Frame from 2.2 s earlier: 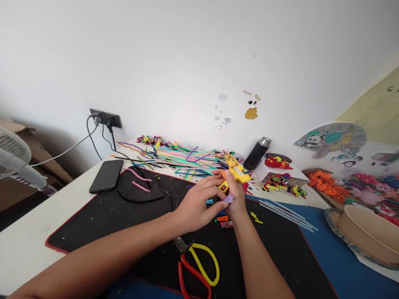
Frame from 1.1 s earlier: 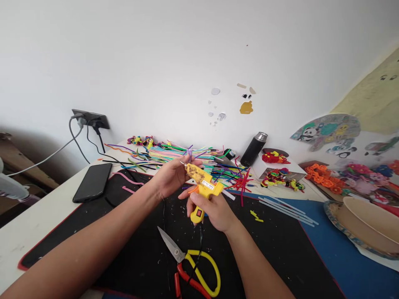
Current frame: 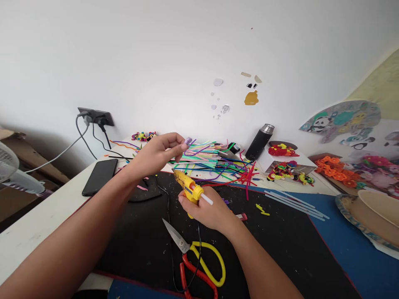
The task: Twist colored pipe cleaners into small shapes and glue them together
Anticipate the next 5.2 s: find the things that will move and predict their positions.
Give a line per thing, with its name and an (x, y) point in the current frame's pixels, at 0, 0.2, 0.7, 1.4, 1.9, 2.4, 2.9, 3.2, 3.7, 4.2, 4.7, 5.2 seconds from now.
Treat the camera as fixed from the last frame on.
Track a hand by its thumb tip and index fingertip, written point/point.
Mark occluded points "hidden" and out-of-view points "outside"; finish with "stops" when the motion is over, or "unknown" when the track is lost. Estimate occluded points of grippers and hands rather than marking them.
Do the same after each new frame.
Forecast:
yellow hot glue gun: (190, 189) (191, 188) (191, 187) (191, 185) (191, 183) (194, 181) (191, 182) (191, 182) (191, 182) (193, 177) (206, 170) (217, 166)
small lavender pipe cleaner shape: (188, 142) (192, 154) (185, 139) (187, 149) (189, 147) (185, 164) (186, 166) (187, 168) (182, 158) (176, 154) (178, 144) (190, 157)
left hand: (192, 149)/(187, 155) (195, 155)/(190, 159) (190, 144)/(185, 150) (193, 151)/(188, 156) (190, 149)/(184, 153) (184, 165)/(181, 165) (184, 167)/(182, 166) (184, 168)/(184, 169) (183, 160)/(179, 159) (181, 157)/(174, 160) (184, 152)/(178, 157) (196, 164)/(191, 166)
right hand: (181, 199)/(183, 209) (182, 198)/(183, 207) (180, 198)/(185, 204) (183, 195)/(185, 199) (184, 192)/(196, 203) (190, 188)/(193, 190) (188, 189)/(191, 188) (187, 190)/(190, 189) (187, 190)/(192, 192) (189, 187)/(198, 198) (196, 174)/(200, 190) (207, 167)/(206, 179)

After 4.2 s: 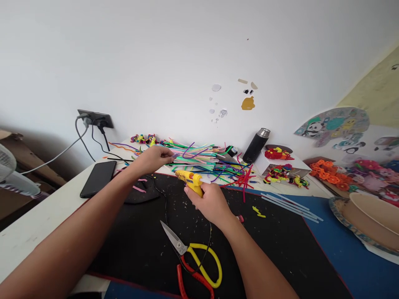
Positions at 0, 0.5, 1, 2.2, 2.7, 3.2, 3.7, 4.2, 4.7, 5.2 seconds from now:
yellow hot glue gun: (191, 179) (203, 172) (214, 168) (217, 168) (220, 166) (218, 168) (222, 165) (218, 167) stops
small lavender pipe cleaner shape: (175, 156) (177, 147) (188, 159) (202, 180) (204, 170) (203, 183) (191, 159) (188, 156) (190, 155) (191, 158)
left hand: (179, 159)/(172, 162) (182, 154)/(177, 159) (194, 166)/(190, 169) (209, 183)/(203, 184) (205, 176)/(201, 178) (207, 180)/(203, 185) (193, 159)/(189, 161) (190, 154)/(187, 157) stops
right hand: (187, 188)/(196, 200) (194, 176)/(198, 192) (204, 169)/(204, 181) (204, 171)/(207, 182) (210, 166)/(210, 185) (206, 170)/(209, 187) (223, 163)/(209, 170) (214, 166)/(203, 178) (212, 167)/(203, 181) (210, 167)/(204, 185)

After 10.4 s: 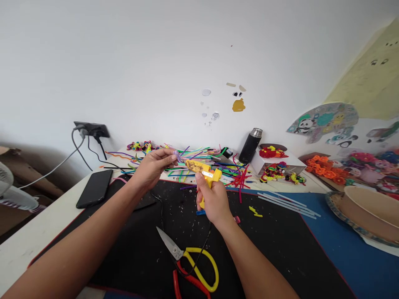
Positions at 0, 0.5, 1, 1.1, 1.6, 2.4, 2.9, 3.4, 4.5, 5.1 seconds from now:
yellow hot glue gun: (207, 173) (207, 173) (207, 173) (207, 173) (208, 173) (208, 173) (208, 173) (207, 174) (205, 174) (187, 185)
small lavender pipe cleaner shape: (178, 156) (178, 156) (177, 154) (176, 154) (177, 155) (177, 156) (179, 157) (179, 156) (176, 154) (162, 144)
left hand: (178, 156)/(176, 157) (179, 157)/(177, 156) (177, 155)/(175, 155) (177, 155)/(174, 154) (177, 156)/(175, 155) (178, 157)/(177, 156) (179, 158)/(177, 158) (179, 157)/(176, 157) (176, 155)/(174, 155) (163, 145)/(161, 146)
right hand: (196, 172)/(198, 193) (196, 172)/(198, 194) (196, 173)/(199, 194) (197, 173)/(199, 195) (197, 172)/(198, 194) (197, 172)/(196, 191) (196, 172)/(197, 192) (196, 173)/(196, 192) (195, 173)/(195, 190) (180, 190)/(187, 190)

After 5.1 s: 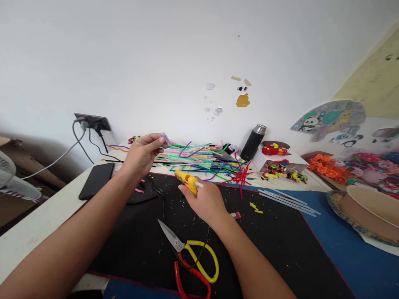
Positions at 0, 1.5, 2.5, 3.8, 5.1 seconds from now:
yellow hot glue gun: (188, 180) (173, 210) stops
small lavender pipe cleaner shape: (165, 138) (174, 146) (184, 155) (196, 170) (197, 173)
small light blue pipe cleaner shape: hidden (202, 197) (189, 187) (200, 169) (200, 171)
left hand: (166, 138)/(163, 139) (177, 147)/(174, 149) (185, 156)/(183, 156) (200, 171)/(195, 170) (200, 176)/(195, 174)
right hand: (182, 185)/(188, 185) (202, 188)/(202, 191) (192, 189)/(192, 189) (199, 169)/(202, 173) (199, 171)/(203, 176)

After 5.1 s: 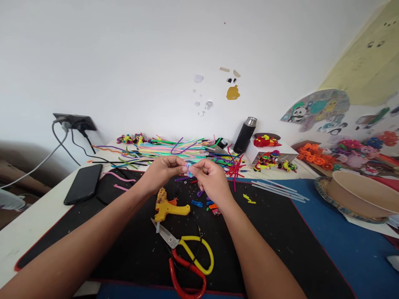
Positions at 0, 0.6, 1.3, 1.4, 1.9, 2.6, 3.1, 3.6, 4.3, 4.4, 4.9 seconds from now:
small lavender pipe cleaner shape: (188, 169) (188, 168) (184, 161) (184, 161) (185, 163) (184, 163) (182, 163) stops
left hand: (191, 172)/(186, 169) (190, 170)/(192, 158) (188, 164)/(185, 158) (188, 164)/(185, 158) (187, 164)/(184, 159) (186, 166)/(183, 160) (185, 166)/(187, 158) (184, 166)/(182, 161) (184, 166)/(182, 162) stops
right hand: (189, 166)/(194, 171) (188, 166)/(195, 171) (186, 168)/(189, 163) (186, 168)/(189, 162) (190, 167)/(188, 167) (188, 167)/(188, 169) (187, 168)/(188, 173) (186, 169)/(185, 174) stops

